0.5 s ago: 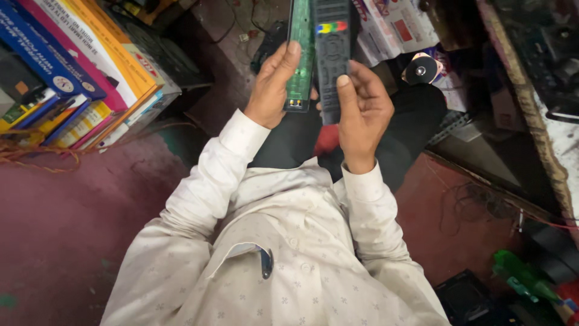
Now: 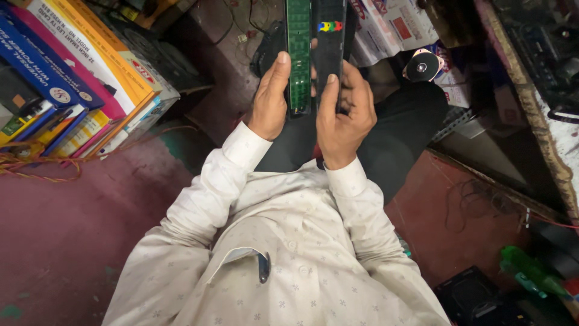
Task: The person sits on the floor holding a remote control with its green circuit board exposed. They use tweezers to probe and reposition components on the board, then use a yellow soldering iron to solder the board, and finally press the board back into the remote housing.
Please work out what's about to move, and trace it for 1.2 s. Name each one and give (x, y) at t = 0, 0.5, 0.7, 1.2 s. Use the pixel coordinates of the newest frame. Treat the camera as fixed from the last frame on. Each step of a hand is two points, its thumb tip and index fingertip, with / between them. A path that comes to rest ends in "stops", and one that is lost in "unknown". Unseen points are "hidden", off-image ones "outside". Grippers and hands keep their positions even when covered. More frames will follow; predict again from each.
black remote front cover with colored buttons: (330, 54) (316, 48) (313, 47) (309, 52)
left hand: (281, 54)/(313, 44) (298, 59)/(311, 45) (303, 63)/(308, 47) (296, 66)/(305, 45)
right hand: (333, 78)/(341, 61) (319, 80)/(328, 59) (314, 83)/(323, 62) (314, 85)/(320, 66)

